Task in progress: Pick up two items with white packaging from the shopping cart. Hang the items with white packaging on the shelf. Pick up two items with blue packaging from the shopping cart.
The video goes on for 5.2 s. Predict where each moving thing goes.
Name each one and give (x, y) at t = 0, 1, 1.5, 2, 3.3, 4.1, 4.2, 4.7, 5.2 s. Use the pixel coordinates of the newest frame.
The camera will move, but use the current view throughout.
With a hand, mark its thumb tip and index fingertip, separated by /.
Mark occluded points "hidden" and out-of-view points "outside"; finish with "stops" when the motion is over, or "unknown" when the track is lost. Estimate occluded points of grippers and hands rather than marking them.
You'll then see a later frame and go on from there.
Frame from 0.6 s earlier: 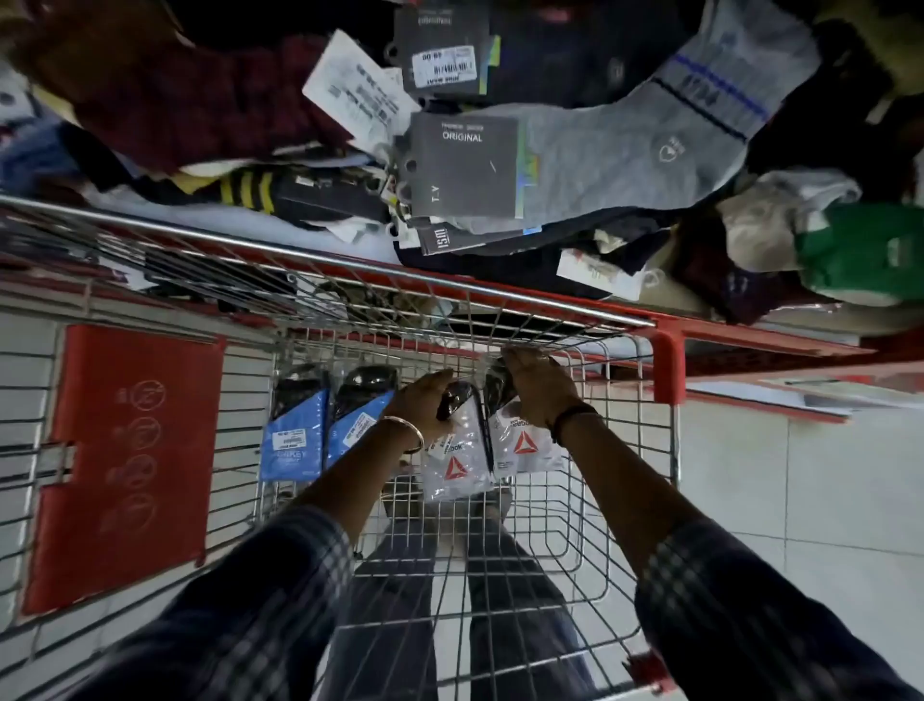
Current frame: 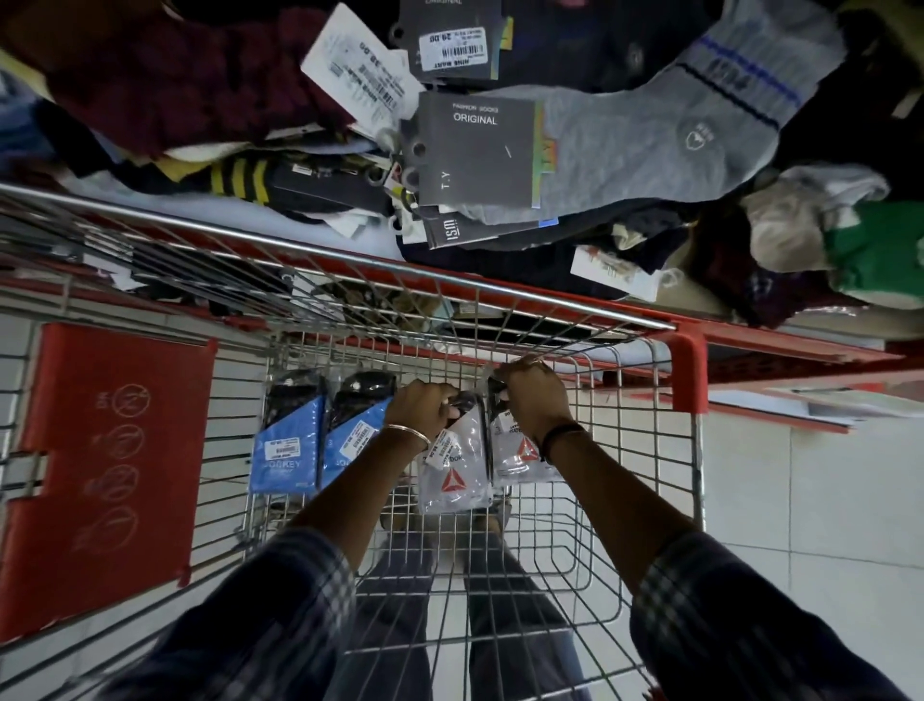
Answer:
white and black Reebok sock pack: (453, 455) (452, 315) hidden hidden hidden hidden hidden hidden hidden
white and black Reebok sock pack: (521, 431) (734, 328) hidden hidden hidden hidden hidden hidden hidden
left hand: (451, 405)/(454, 391) (394, 349)/(488, 196) unknown
right hand: (515, 386)/(496, 375) (877, 346)/(853, 226) unknown

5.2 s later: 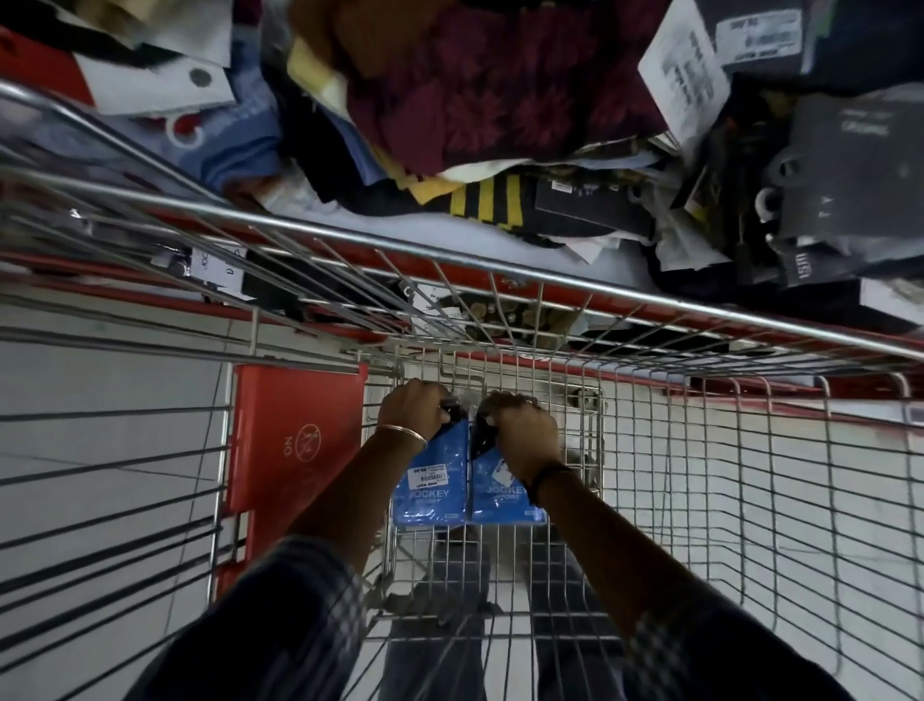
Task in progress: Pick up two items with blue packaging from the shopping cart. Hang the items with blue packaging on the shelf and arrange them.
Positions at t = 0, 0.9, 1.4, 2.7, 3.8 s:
blue and black Jockey sock pack: (433, 465) (447, 494) (500, 554) hidden hidden
blue and black Jockey sock pack: (507, 464) (547, 499) (698, 531) hidden hidden
left hand: (443, 410)/(445, 396) (451, 433)/(467, 417) (447, 478)/(526, 427) unknown
right hand: (500, 420)/(486, 408) (552, 443)/(518, 416) (753, 490)/(693, 411) unknown

